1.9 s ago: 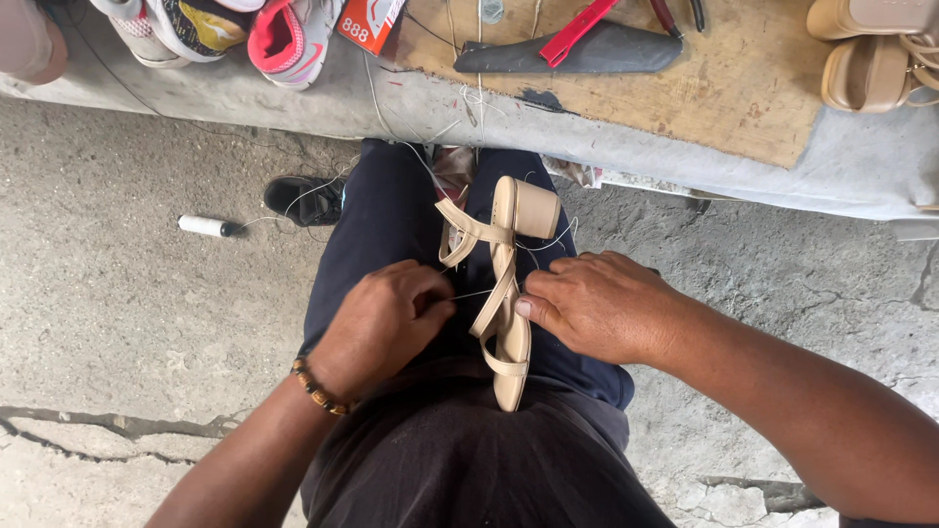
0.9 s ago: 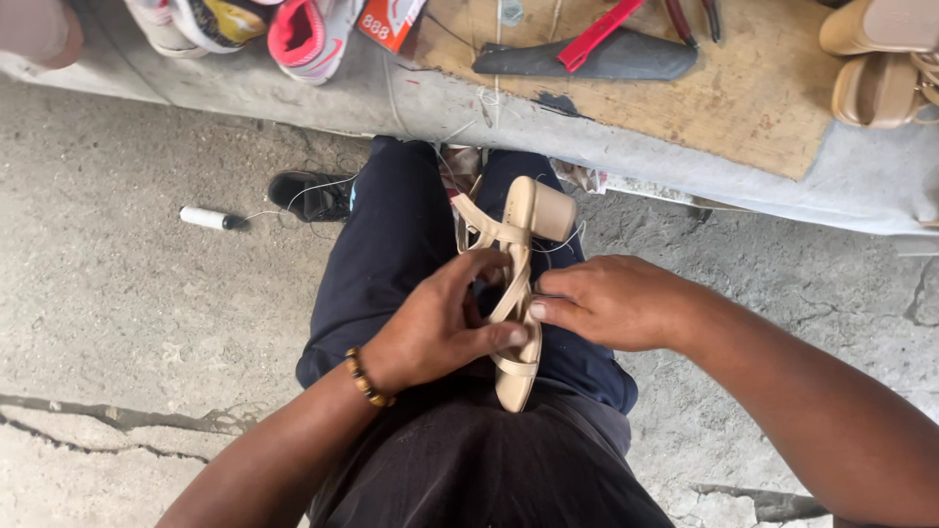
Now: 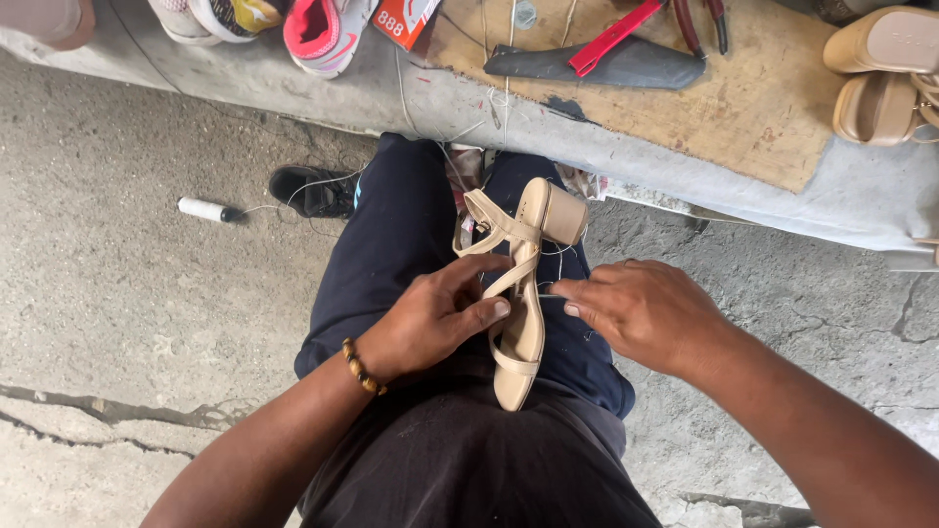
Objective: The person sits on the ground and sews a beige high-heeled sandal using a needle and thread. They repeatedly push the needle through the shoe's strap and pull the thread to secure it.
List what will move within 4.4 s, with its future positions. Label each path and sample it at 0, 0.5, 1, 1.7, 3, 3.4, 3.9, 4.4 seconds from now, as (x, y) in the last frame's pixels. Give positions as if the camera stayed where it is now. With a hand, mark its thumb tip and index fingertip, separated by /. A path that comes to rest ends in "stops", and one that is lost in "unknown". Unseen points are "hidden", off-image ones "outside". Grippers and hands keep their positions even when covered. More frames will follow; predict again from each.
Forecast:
sewing awl with dark handle: (563, 296) (570, 297) (574, 295) (575, 296) (578, 320) (547, 303) (563, 292) (564, 302)
white thread: (559, 264) (469, 275) (486, 287) (561, 264) (549, 282) (462, 278) (535, 282) (554, 275)
left hand: (500, 306)/(509, 264) (419, 272)/(435, 282) (463, 294)/(464, 286) (504, 316)/(521, 289) (520, 331)/(502, 247) (418, 263)/(421, 233) (516, 337)/(492, 266) (519, 341)/(496, 269)
right hand: (579, 306)/(559, 290) (572, 292)/(559, 292) (576, 292)/(566, 293) (574, 298)/(568, 299) (550, 306)/(552, 315) (512, 324)/(524, 327) (569, 298)/(551, 292) (566, 303)/(545, 293)

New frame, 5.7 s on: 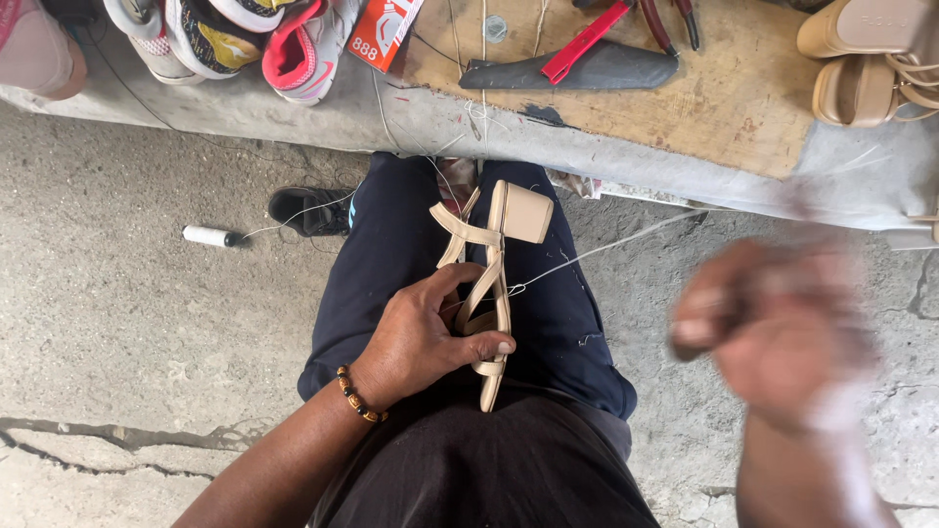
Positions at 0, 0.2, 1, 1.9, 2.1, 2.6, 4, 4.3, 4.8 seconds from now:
sewing awl with dark handle: (734, 311) (551, 307) (520, 302) (605, 285) (596, 283) (576, 335) (598, 277) (598, 278) (628, 279)
white thread: (572, 261) (540, 268) (460, 296) (549, 282) (544, 283) (556, 288) stops
left hand: (510, 347)/(488, 279) (496, 307)/(495, 273) (442, 296)/(408, 300) (492, 343)/(478, 309) (491, 348)/(481, 312) (495, 351)/(487, 317) (492, 345)/(484, 317) stops
right hand: (780, 289)/(769, 209) (545, 311)/(538, 308) (482, 321)/(524, 321) (589, 288)/(581, 257) (590, 292)/(574, 270) (567, 347)/(554, 304) (580, 304)/(596, 247) (584, 305)/(598, 249) (633, 304)/(638, 241)

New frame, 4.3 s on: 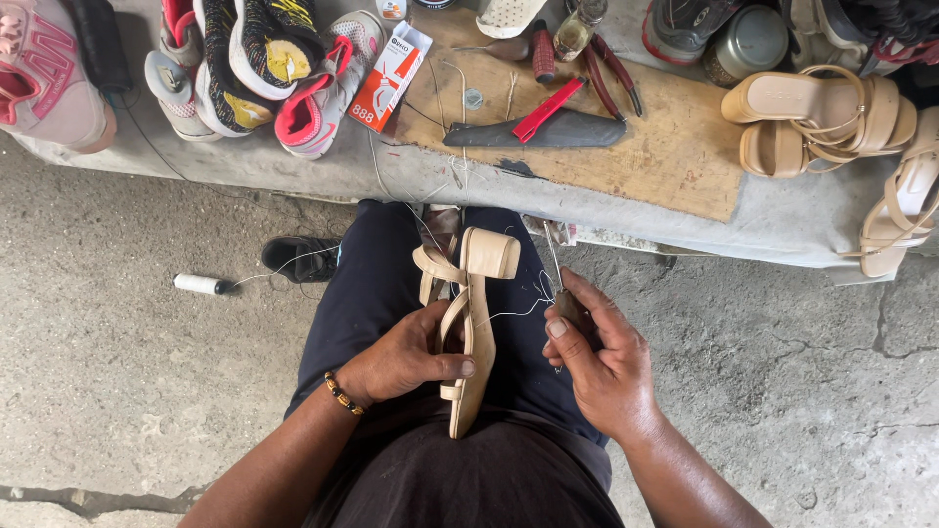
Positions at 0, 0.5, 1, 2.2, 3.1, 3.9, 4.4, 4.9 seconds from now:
beige high-heeled sandal: (474, 323) (474, 326) (474, 324) (477, 324) (478, 320) (489, 310) (487, 308) (487, 296)
sewing awl with dark handle: (566, 301) (589, 296) (605, 277) (543, 359) (531, 364) (522, 362) (508, 358) (518, 350)
left hand: (474, 368)/(467, 341) (473, 367)/(464, 343) (473, 364)/(466, 338) (475, 377)/(477, 347) (475, 371)/(472, 351) (495, 384)/(467, 350) (493, 379)/(465, 353) (492, 355)/(483, 333)
right hand: (555, 325)/(565, 275) (595, 318)/(595, 264) (607, 303)/(615, 246) (548, 379)/(526, 340) (553, 386)/(519, 353) (564, 377)/(518, 356) (551, 376)/(505, 352) (544, 360)/(500, 334)

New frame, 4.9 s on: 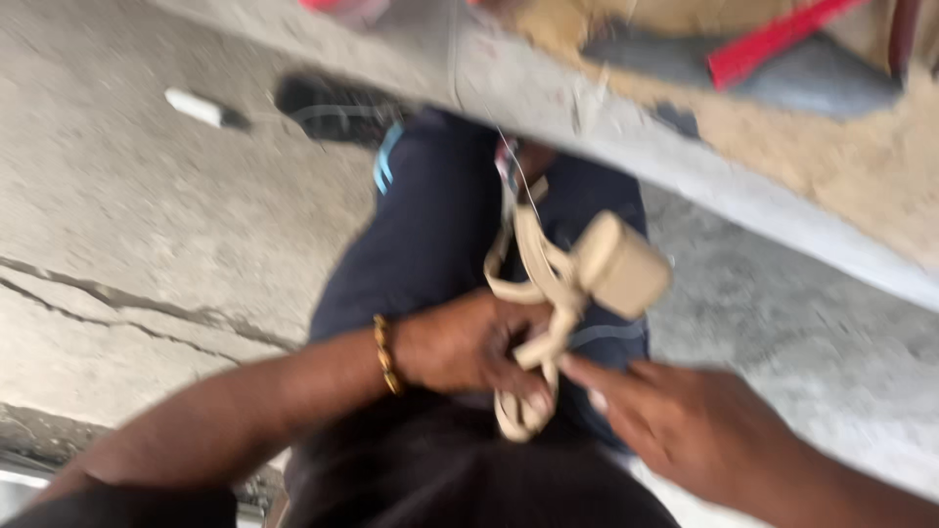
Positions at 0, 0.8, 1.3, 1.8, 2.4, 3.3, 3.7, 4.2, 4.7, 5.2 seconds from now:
beige high-heeled sandal: (559, 315) (564, 384) (570, 384) (575, 379) (557, 384) (555, 371) (554, 370) (545, 372) (550, 380) (544, 372)
sewing awl with dark handle: (579, 388) (605, 383) (588, 377) (603, 385) (620, 424) (597, 379) (594, 383) outside (621, 385) (576, 373)
white thread: (602, 333) (612, 357) (624, 339) (614, 347) (577, 377) (563, 365) (560, 368) (677, 400) (559, 362) (496, 351)
left hand: (550, 404)/(544, 364) (507, 383)/(528, 381) (523, 395)/(546, 400) (528, 395)/(550, 399) (550, 435)/(544, 333) (544, 435)/(513, 346) (546, 431)/(514, 349) (540, 419)/(484, 400) (469, 366)/(479, 340) (468, 363)/(466, 344)
right hand: (610, 410)/(563, 364) (627, 396)/(587, 367) (604, 388)/(590, 394) (567, 396)/(627, 409) (620, 419)/(580, 434) (603, 387)/(585, 367) (599, 391)/(584, 373) outside (593, 393)/(586, 403) (525, 401)/(565, 380)

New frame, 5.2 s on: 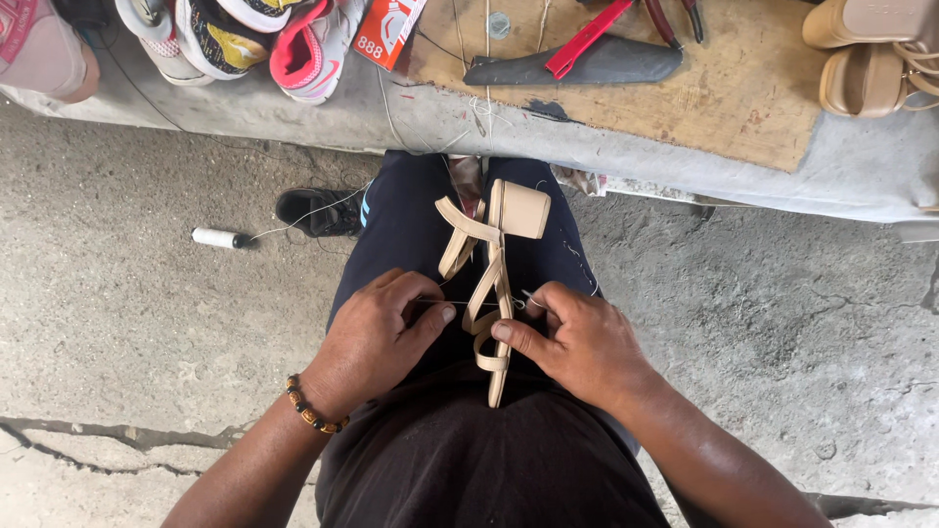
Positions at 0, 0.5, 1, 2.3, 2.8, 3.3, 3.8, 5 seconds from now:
sewing awl with dark handle: (536, 302) (538, 301) (611, 294) (554, 351) (554, 351) (549, 334) (535, 332) (542, 308)
white thread: (469, 304) (452, 300) (529, 281) (540, 276) stops
left hand: (444, 307)/(442, 298) (404, 288)/(377, 307) (456, 313)/(428, 296) (490, 354)/(489, 325) (489, 354)/(491, 323) (509, 354)/(499, 322) (515, 353)/(483, 319) (501, 318)/(492, 312)
right hand: (497, 329)/(532, 317) (495, 329)/(543, 333) (581, 261)/(582, 248) (556, 365)/(529, 331) (558, 366)/(529, 331) (590, 355)/(546, 326) (583, 349)/(536, 327) (574, 319)/(537, 313)

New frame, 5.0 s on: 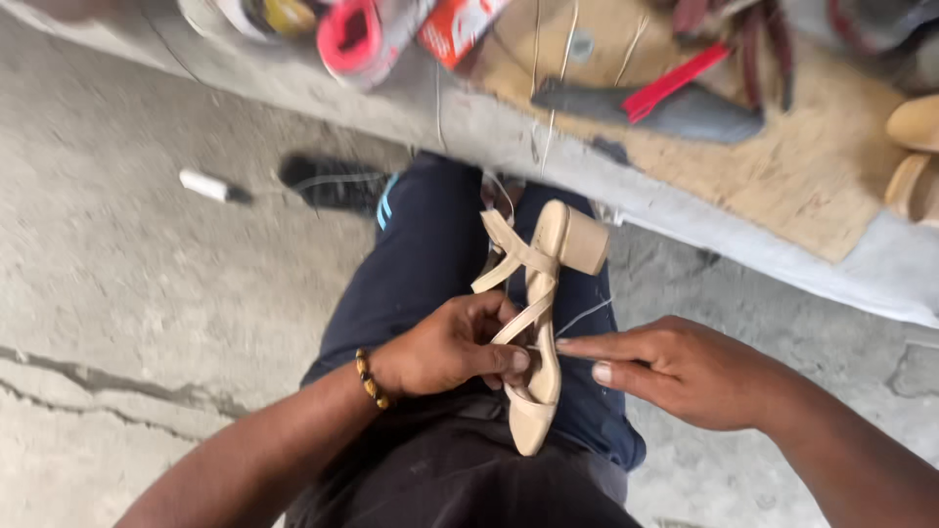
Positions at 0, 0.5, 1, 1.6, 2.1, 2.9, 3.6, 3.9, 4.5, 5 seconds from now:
beige high-heeled sandal: (540, 315) (533, 350) (540, 355) (545, 339) (553, 327) (540, 339) (535, 337) (530, 338) stops
sewing awl with dark handle: (565, 349) (586, 369) (601, 375) (606, 363) (613, 347) (614, 361) (611, 368) (602, 367) (577, 357) (569, 363)
white thread: (584, 314) (584, 333) (588, 332) (590, 318) (535, 328) (585, 327) (496, 376) (575, 329) (573, 323) (453, 313)
left hand: (526, 358)/(515, 347) (500, 346)/(519, 336) (513, 366)/(511, 356) (531, 349)/(525, 343) (522, 335)/(521, 313) (492, 336)/(504, 325) (469, 408)/(466, 405) (493, 354)/(497, 347) (497, 369)/(511, 364) (388, 294)/(398, 280)
right hand: (600, 372)/(557, 350) (594, 383)/(565, 356) (601, 390)/(573, 360) (604, 386)/(586, 354) (602, 364)/(592, 340) (598, 372)/(589, 355) (591, 380)/(581, 362) (585, 373)/(566, 354) (575, 375)/(576, 364) (549, 380)/(538, 367)

